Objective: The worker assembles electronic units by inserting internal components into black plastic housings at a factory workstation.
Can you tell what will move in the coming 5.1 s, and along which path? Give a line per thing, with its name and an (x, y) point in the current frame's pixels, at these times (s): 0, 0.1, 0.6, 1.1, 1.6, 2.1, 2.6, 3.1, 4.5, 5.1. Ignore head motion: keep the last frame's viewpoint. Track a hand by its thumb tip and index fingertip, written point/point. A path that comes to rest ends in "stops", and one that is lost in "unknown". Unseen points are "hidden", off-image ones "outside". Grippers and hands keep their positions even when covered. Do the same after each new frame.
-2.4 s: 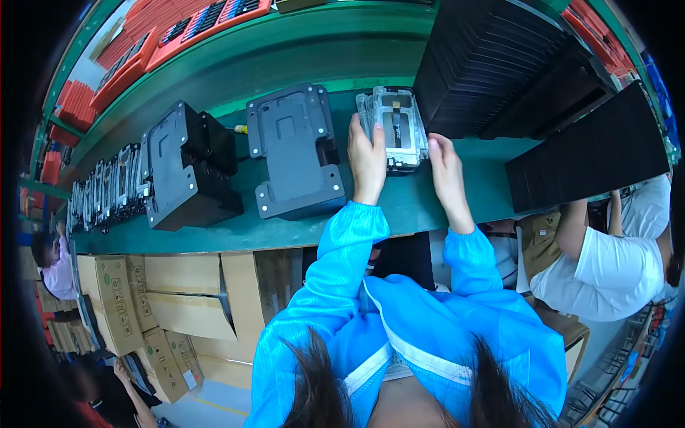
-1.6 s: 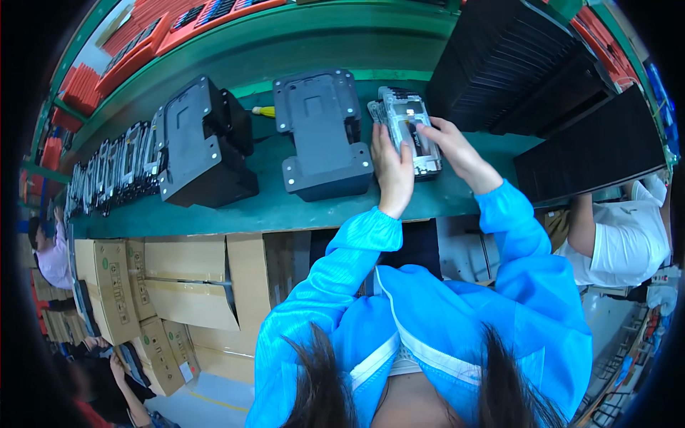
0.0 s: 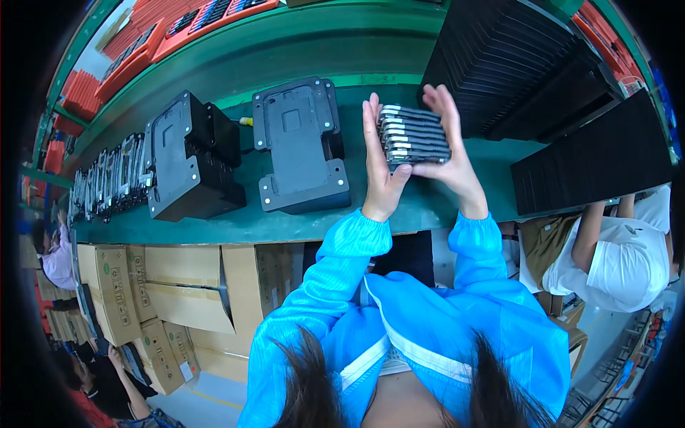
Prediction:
stack of metal phone frames: (414, 146) (415, 143) (418, 143) (417, 141) (402, 144) (408, 146) (419, 147) (385, 223) (193, 235) (208, 239)
thin stack of metal phone frames: (411, 118) (413, 115) (419, 117) (423, 115) (421, 124) (432, 128) (458, 123) (452, 117) (231, 57) (228, 75)
left hand: (415, 166)/(368, 103) (395, 164)/(374, 101) (386, 154)/(386, 105) (425, 184)/(374, 134) (427, 169)/(364, 123) (430, 174)/(373, 119) (437, 180)/(379, 123) (430, 306)/(408, 200) (194, 243)/(197, 209) (218, 245)/(213, 209)
right hand: (405, 184)/(426, 96) (405, 177)/(430, 89) (400, 164)/(432, 102) (397, 155)/(437, 104) (419, 184)/(436, 97) (422, 179)/(419, 85) (442, 165)/(433, 92) (441, 149)/(436, 90) (210, 54)/(207, 81) (202, 97)/(216, 79)

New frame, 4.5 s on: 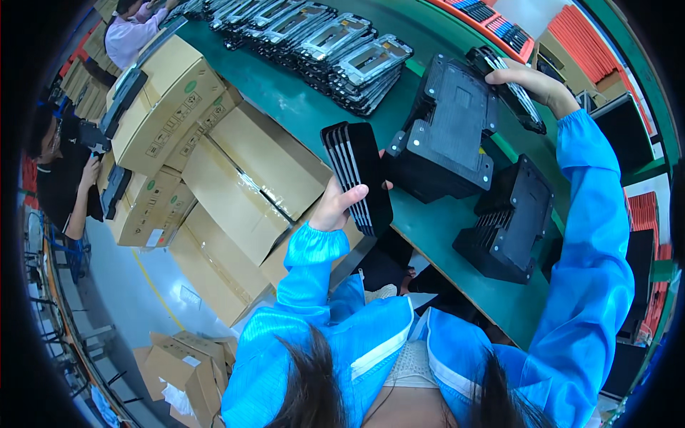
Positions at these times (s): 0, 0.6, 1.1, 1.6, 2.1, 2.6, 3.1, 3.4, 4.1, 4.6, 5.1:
stack of metal phone frames: (356, 177) (378, 200) (372, 149) (398, 100) (400, 92) (399, 93) (389, 104) (394, 109) (394, 109) (395, 106) (397, 101)
thin stack of metal phone frames: (510, 90) (509, 107) (530, 107) (544, 122) (543, 127) (542, 134) (539, 138) (547, 145) (526, 111) (477, 78) (458, 74)
left hand: (363, 190)/(369, 153) (393, 220)/(393, 175) (389, 153)/(368, 121) (410, 119)/(379, 94) (410, 114)/(381, 89) (406, 116)/(378, 88) (394, 118)/(382, 90) (395, 143)/(377, 101) (393, 141)/(371, 105) (385, 151)/(373, 143) (392, 144)/(381, 138)
right hand: (492, 62)/(479, 80) (489, 100)/(484, 86) (515, 98)/(505, 86) (532, 113)/(521, 96) (531, 118)/(519, 98) (530, 128)/(519, 99) (527, 132)/(517, 102) (534, 139)/(524, 114) (510, 103)/(503, 82) (452, 73)/(451, 72) (436, 70)/(436, 67)

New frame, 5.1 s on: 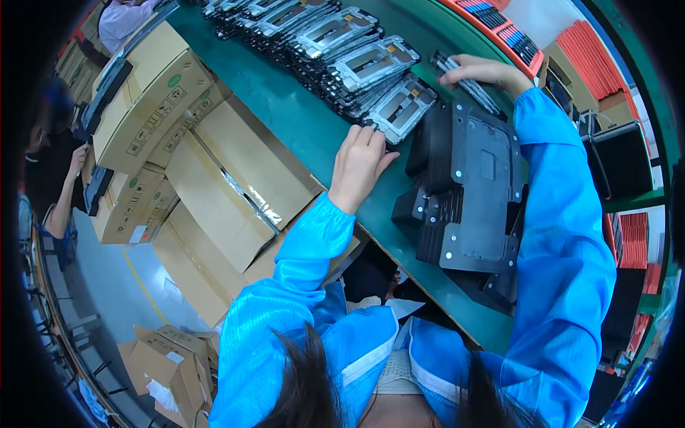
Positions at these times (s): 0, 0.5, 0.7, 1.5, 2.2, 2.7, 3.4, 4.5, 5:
thin stack of metal phone frames: (469, 86) (472, 34) (453, 33) (418, 85) (408, 99) (411, 101) (408, 104) (400, 108) (400, 108)
left hand: (390, 156)/(379, 148) (502, 85)/(426, 7) (466, 96)/(418, 23) (404, 130)/(394, 86) (394, 139)/(391, 105) (400, 143)/(395, 109) (395, 145)/(373, 107) (295, 217)/(287, 211) (263, 205)/(266, 187)
right hand: (446, 79)/(445, 75) outside (464, 19)/(440, 12) (436, 59)/(429, 61) (425, 76)/(419, 82) (422, 76)/(418, 72) (425, 85)/(420, 81) (556, 273)/(547, 229) (448, 427)/(447, 410)

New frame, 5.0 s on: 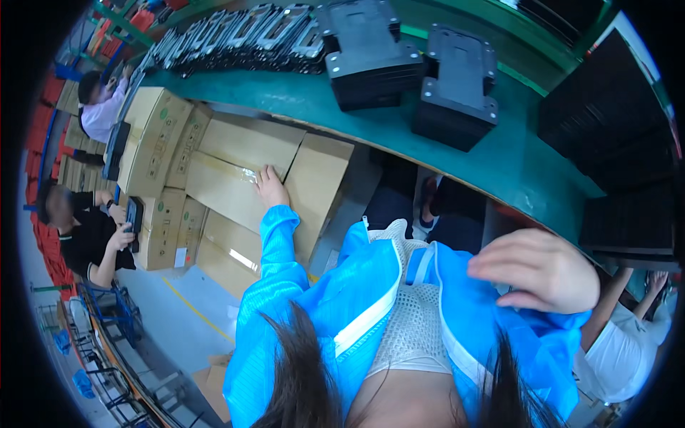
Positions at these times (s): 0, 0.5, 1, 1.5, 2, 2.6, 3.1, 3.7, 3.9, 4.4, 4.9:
stack of black plastic trays: (366, 51) (366, 51) (369, 49) (380, 41) (379, 39) (378, 44) (397, 53) stops
cardboard box with loose flaps: (257, 177) (258, 179) (239, 177) (239, 177) (239, 177) (239, 177) (239, 177) (255, 181) (250, 184) (257, 173) (255, 177)
thick stack of phone screens: hidden (242, 176) (242, 176) (242, 176) (242, 176) (242, 176) (242, 176) (242, 176) (242, 176) (242, 176) (251, 192)
left hand: (276, 179)/(272, 163) (243, 183)/(241, 171) (359, 96)/(337, 57) (363, 59)/(348, 24) (371, 66)/(355, 33) (357, 65)/(347, 30) (370, 67)/(361, 41) (287, 197)/(264, 191) (283, 196)/(264, 196) (276, 158)/(268, 159) (262, 200)/(265, 204)
right hand: (498, 306)/(478, 270) (440, 214)/(422, 195) (415, 83)/(412, 41) (412, 53)/(407, 17) (416, 55)/(407, 22) (403, 61)/(404, 26) (416, 64)/(423, 35) (278, 189)/(269, 180) (281, 170)/(267, 149) (265, 150)/(264, 132) (271, 178)/(276, 165)

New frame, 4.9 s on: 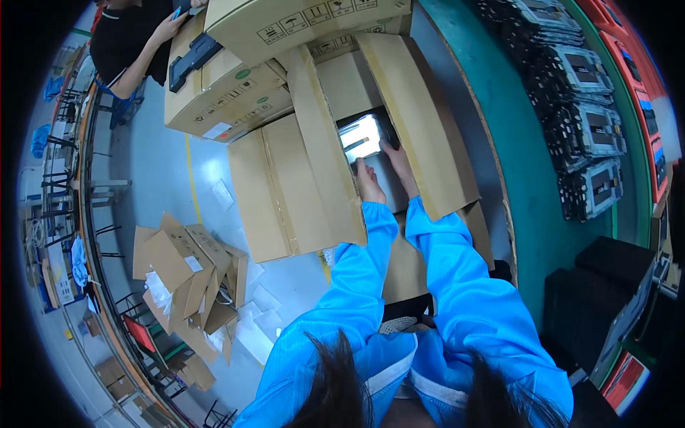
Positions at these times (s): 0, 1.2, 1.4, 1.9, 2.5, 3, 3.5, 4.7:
thick stack of phone screens: (362, 137) (376, 129) (377, 126) (397, 154) (413, 157) (430, 214) (512, 369) outside
left hand: (363, 155)/(360, 156) (358, 134)/(366, 136) (364, 129)/(368, 132) (372, 152)/(374, 158) (404, 161)/(410, 149) (394, 205)/(415, 190) (507, 368)/(534, 361) outside
right hand: (392, 142)/(406, 132) (399, 136)/(397, 129) (399, 139)/(398, 135) (407, 148)/(416, 147) (426, 179)/(440, 159) (425, 251)/(467, 225) (463, 382)/(507, 398) outside

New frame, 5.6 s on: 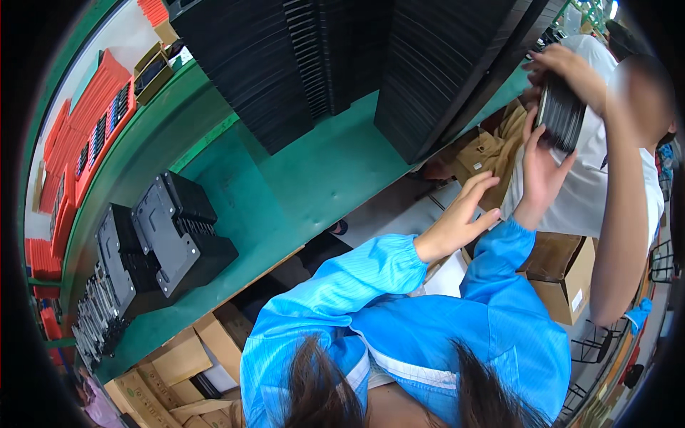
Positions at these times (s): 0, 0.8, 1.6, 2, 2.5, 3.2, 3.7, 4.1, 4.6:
stack of phone screens: (182, 380) (182, 380) (182, 380) (182, 380) (189, 367) (195, 360) (190, 390) (166, 397) (444, 261)
left hand: (497, 214)/(496, 178) (273, 364)/(271, 350) (206, 353)/(204, 350) (197, 366)/(196, 365) (198, 366)/(203, 364) (196, 353)/(212, 349) (214, 370)/(220, 357) (213, 389)/(215, 364) (410, 257)/(370, 206)
right hand: (570, 148)/(551, 116) (256, 385)/(258, 386) (185, 348)/(178, 357) (184, 348)/(183, 354) (190, 339)/(182, 331) (201, 343)/(200, 335) (210, 369)/(204, 349) (225, 381)/(200, 346) (399, 262)/(401, 234)

